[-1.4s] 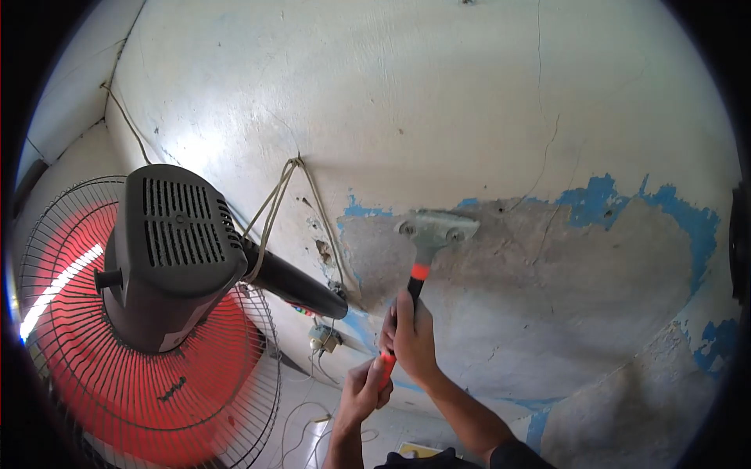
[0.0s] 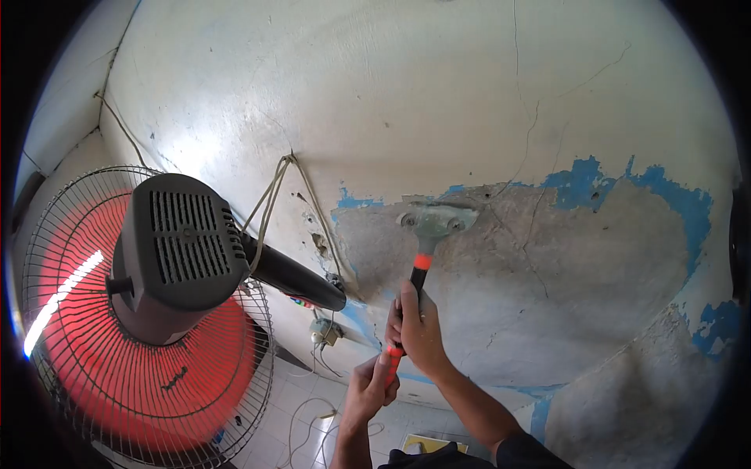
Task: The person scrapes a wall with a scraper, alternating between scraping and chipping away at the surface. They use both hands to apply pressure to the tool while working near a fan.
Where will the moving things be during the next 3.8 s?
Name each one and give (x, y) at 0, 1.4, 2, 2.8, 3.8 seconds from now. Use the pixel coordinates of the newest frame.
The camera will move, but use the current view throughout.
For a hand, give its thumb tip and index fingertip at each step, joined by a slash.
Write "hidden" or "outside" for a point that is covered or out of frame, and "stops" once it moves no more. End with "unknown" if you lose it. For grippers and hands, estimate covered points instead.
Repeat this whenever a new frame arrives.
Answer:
metal scraper with red and black handle: (422, 261) (431, 264) (426, 261) (436, 253) (438, 265)
left hand: (383, 348)/(398, 369) (391, 352)/(406, 374) (394, 354)/(414, 361) (401, 346)/(416, 370) (404, 353)/(418, 376)
right hand: (407, 281)/(403, 308) (418, 285)/(413, 312) (415, 286)/(413, 312) (423, 275)/(420, 306) (425, 286)/(424, 316)

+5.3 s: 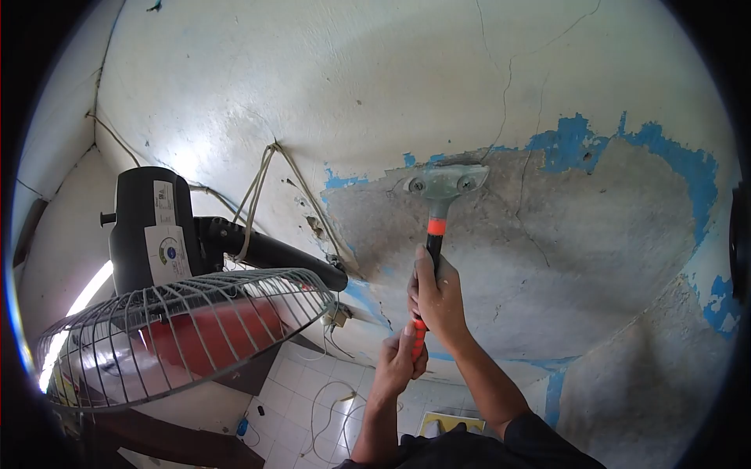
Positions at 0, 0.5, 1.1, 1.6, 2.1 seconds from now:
metal scraper with red and black handle: (437, 227) (418, 228) (391, 237) (385, 241) (384, 234)
left hand: (405, 324)/(421, 349) (389, 324)/(405, 348) (367, 326)/(386, 350) (363, 327)/(380, 350) (360, 322)/(377, 348)
right hand: (420, 251)/(421, 282) (401, 252)/(403, 283) (375, 255)/(379, 283) (366, 262)/(370, 285) (366, 255)/(369, 282)

